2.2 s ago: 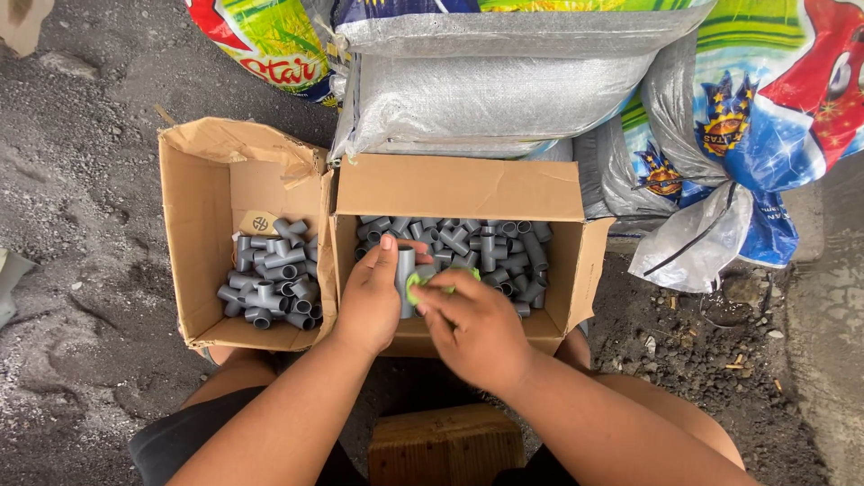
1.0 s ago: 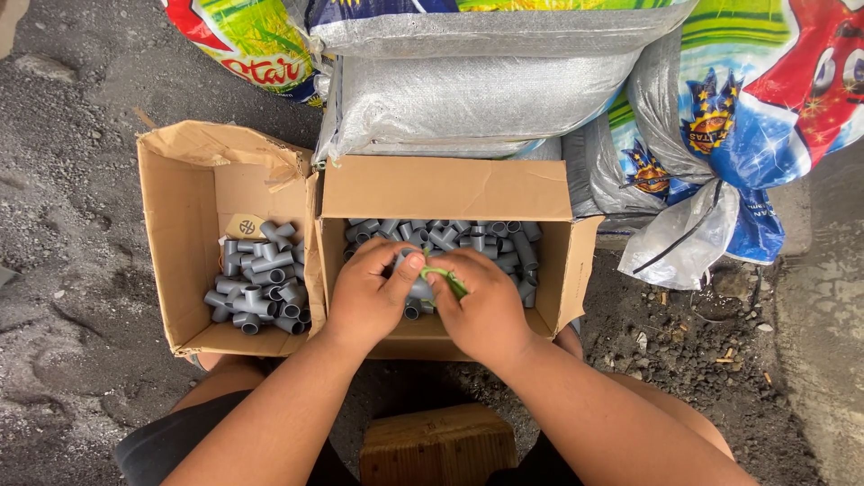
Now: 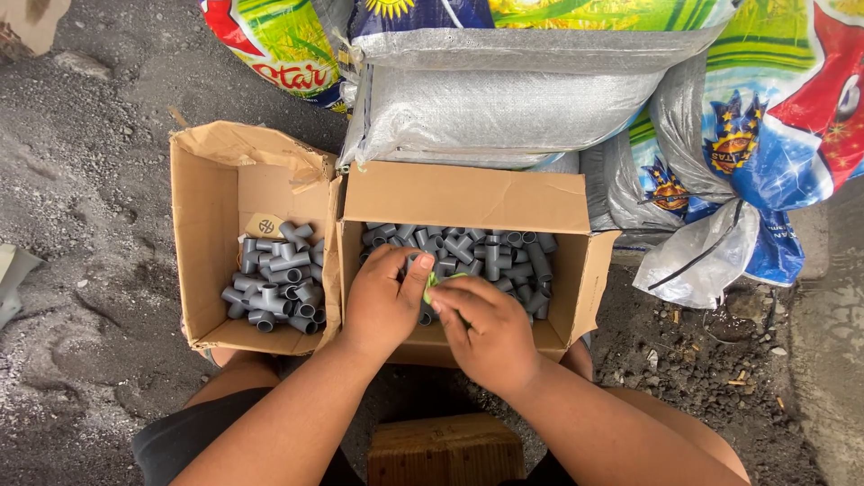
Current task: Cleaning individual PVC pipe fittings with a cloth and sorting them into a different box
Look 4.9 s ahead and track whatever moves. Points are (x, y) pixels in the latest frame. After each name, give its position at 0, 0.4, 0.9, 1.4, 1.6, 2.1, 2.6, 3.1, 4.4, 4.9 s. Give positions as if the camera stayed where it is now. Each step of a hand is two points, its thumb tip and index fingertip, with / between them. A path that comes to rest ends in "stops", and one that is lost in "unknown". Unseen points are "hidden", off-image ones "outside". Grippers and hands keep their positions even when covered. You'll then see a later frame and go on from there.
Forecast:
green cleaning cloth: (435, 286) (433, 286) (445, 289) (449, 287) (442, 279) (444, 290) (457, 286) (464, 279) (439, 287) (437, 306)
gray PVC tee fitting: (417, 279) (418, 288) (427, 295) (431, 297) (426, 300) (429, 297) (430, 259) (433, 257) (411, 257) (306, 265)
left hand: (426, 254)/(428, 262) (426, 254)/(425, 266) (427, 255)/(427, 266) (436, 262)/(433, 272) (430, 261)/(428, 271) (429, 258)/(427, 271) (409, 248)/(415, 249) (417, 256)/(418, 251) (378, 257)/(408, 287) (314, 269)/(310, 286)
right hand: (437, 300)/(422, 293) (432, 304)/(418, 297) (451, 288)/(436, 277) (454, 285)/(440, 275) (443, 294)/(431, 287) (454, 281)/(441, 272) (463, 268)/(455, 258) (461, 270)/(460, 243) (444, 273)/(450, 275) (452, 262)/(460, 251)

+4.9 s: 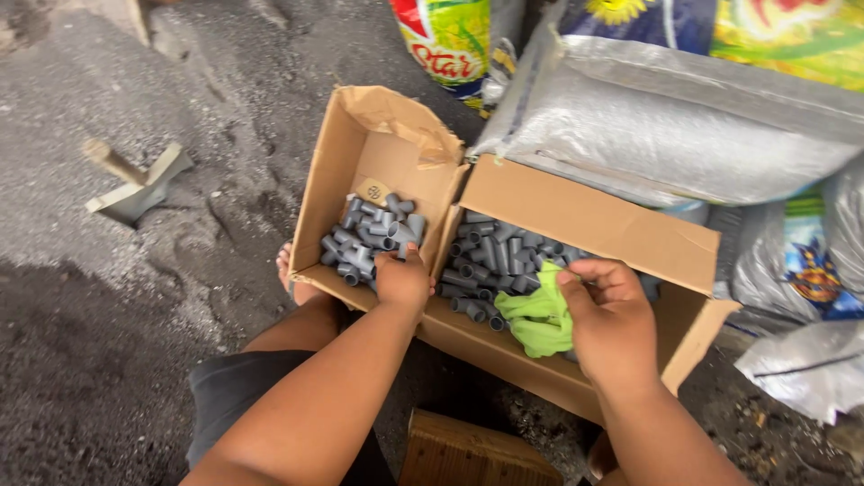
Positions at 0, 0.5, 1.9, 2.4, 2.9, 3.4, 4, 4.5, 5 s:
green cleaning cloth: (537, 315) (542, 321) (741, 368) (733, 360) (674, 353) (580, 353) (582, 282) (577, 260) (588, 280)
gray PVC tee fitting: hidden hidden hidden hidden (558, 305) (549, 298) (538, 248) (541, 244) (540, 261)
left hand: (413, 244)/(403, 258) (504, 287)/(489, 269) (544, 337)/(546, 302) (529, 326)/(522, 314) (561, 286)/(562, 287) (545, 307)/(541, 278) (527, 241)/(531, 220) (532, 231)/(547, 213) (544, 238)/(554, 242)
right hand: (567, 278)/(578, 269) (561, 287)/(569, 272) (765, 362)/(768, 346) (738, 358)/(743, 335) (669, 345)/(683, 294) (602, 319)/(605, 296) (579, 271)/(593, 240) (575, 256)/(576, 237) (593, 254)/(598, 241)

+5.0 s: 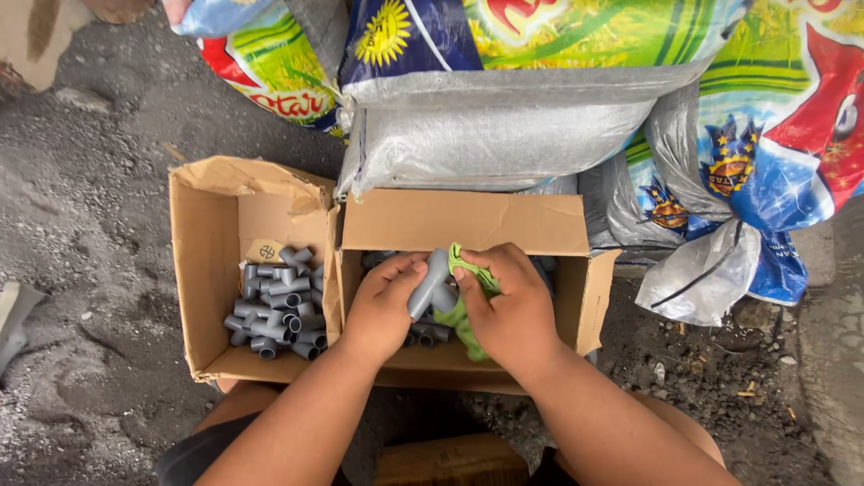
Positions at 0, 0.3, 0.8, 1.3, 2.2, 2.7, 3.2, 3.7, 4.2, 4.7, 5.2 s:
green cleaning cloth: (467, 297) (442, 305) (466, 294) (462, 303) (443, 292) (504, 288) (497, 279) (461, 306) (447, 280) (468, 307) (471, 306)
gray PVC tee fitting: (431, 283) (429, 300) (434, 302) (430, 301) (425, 285) (397, 232) (411, 235) (448, 256) (445, 265) (434, 273) (436, 271)
left hand: (424, 262)/(439, 259) (412, 261)/(457, 264) (394, 266)/(449, 266) (383, 265)/(443, 266) (406, 278)/(432, 252) (375, 239)/(386, 206) (401, 248)/(396, 218) (438, 288)/(439, 242) (433, 283)/(437, 243) (434, 282)/(433, 238) (437, 291)/(431, 253)
right hand: (464, 270)/(464, 258) (442, 310)/(428, 295) (469, 294)/(454, 275) (464, 287)/(453, 272) (447, 292)/(431, 273) (509, 238)/(500, 218) (505, 238)/(495, 218) (463, 271)/(451, 252) (455, 287)/(440, 261) (468, 265)/(460, 243) (469, 274)/(457, 251)

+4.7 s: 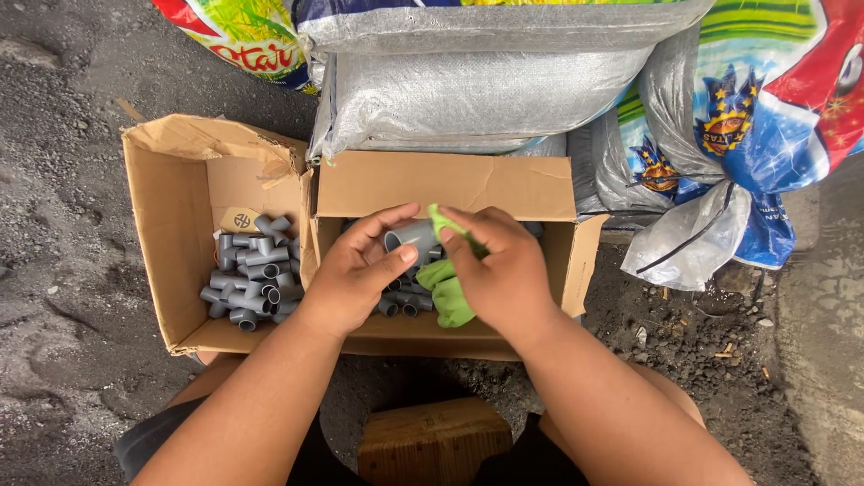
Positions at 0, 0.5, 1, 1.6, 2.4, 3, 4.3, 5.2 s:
green cleaning cloth: (448, 277) (452, 276) (435, 253) (437, 270) (449, 267) (450, 272) (447, 287) (443, 288)
gray PVC tee fitting: (414, 242) (417, 240) (410, 233) (401, 235) (415, 244) (415, 253) (408, 245) (401, 255)
left hand: (414, 251)/(413, 205) (417, 260)/(411, 220) (418, 255)/(421, 215) (408, 259)/(399, 194) (417, 271)/(415, 217) (427, 286)/(419, 224) (380, 241)/(404, 217) (355, 253)/(407, 222)
right hand: (448, 232)/(440, 209) (450, 242)/(436, 217) (440, 252)/(427, 228) (439, 254)/(423, 229) (450, 232)/(450, 219) (430, 246)/(436, 221) (432, 254)/(436, 243) (416, 269)/(414, 257)

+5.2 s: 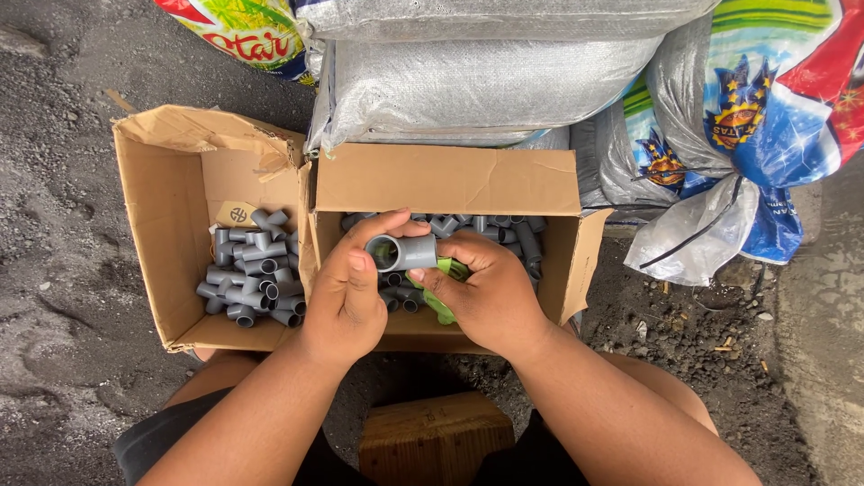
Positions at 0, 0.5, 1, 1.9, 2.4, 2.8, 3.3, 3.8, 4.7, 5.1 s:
green cleaning cloth: (445, 286) (446, 278) (418, 286) (415, 292) (437, 288) (429, 263) (446, 262) (441, 267) (441, 262) (447, 256)
gray PVC tee fitting: (402, 252) (389, 251) (380, 254) (380, 257) (383, 258) (402, 266) (397, 254) (392, 259) (388, 267) (395, 258)
left hand: (356, 252)/(409, 218) (325, 220)/(392, 205) (352, 205)/(406, 221) (369, 213)/(418, 217) (371, 210)/(414, 214) (396, 222)/(418, 223) (388, 227)/(396, 202) (374, 213)/(409, 210) (400, 272)/(409, 225) (401, 263)/(419, 228)
right hand: (417, 266)/(415, 254) (414, 276)/(410, 255) (395, 297)/(391, 269) (391, 302)/(385, 269) (432, 262)/(413, 247) (421, 267)/(409, 252) (441, 245)/(431, 228) (436, 250)/(423, 234) (436, 252)/(423, 235) (439, 247)/(429, 231)

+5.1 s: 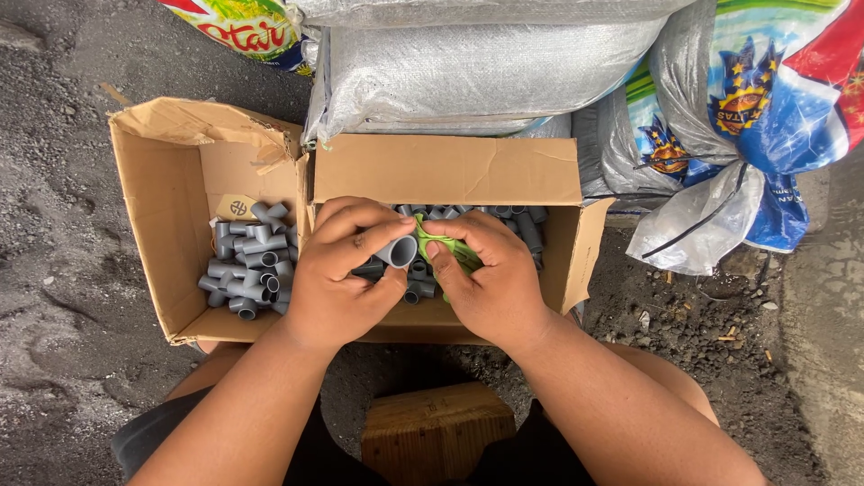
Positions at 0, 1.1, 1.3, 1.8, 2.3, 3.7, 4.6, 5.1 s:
green cleaning cloth: (443, 247) (451, 233) (448, 252) (448, 262) (454, 269) (447, 292) (450, 301) (437, 322)
gray PVC tee fitting: (390, 250) (394, 246) (394, 245) (398, 246) (404, 272) (391, 292) (402, 316) (383, 348)
left hand: (397, 255)/(414, 219) (394, 241)/(410, 228) (392, 242)/(410, 227) (395, 242)/(404, 232) (401, 254)/(412, 271) (367, 286)/(404, 245) (409, 318)/(422, 283) (380, 364)/(405, 314)
right hand: (435, 239)/(425, 222) (415, 267)/(408, 258) (413, 266)/(408, 257) (419, 267)/(425, 255) (430, 275)/(425, 265) (451, 285)/(451, 247) (421, 316)/(416, 270) (404, 351)/(412, 301)

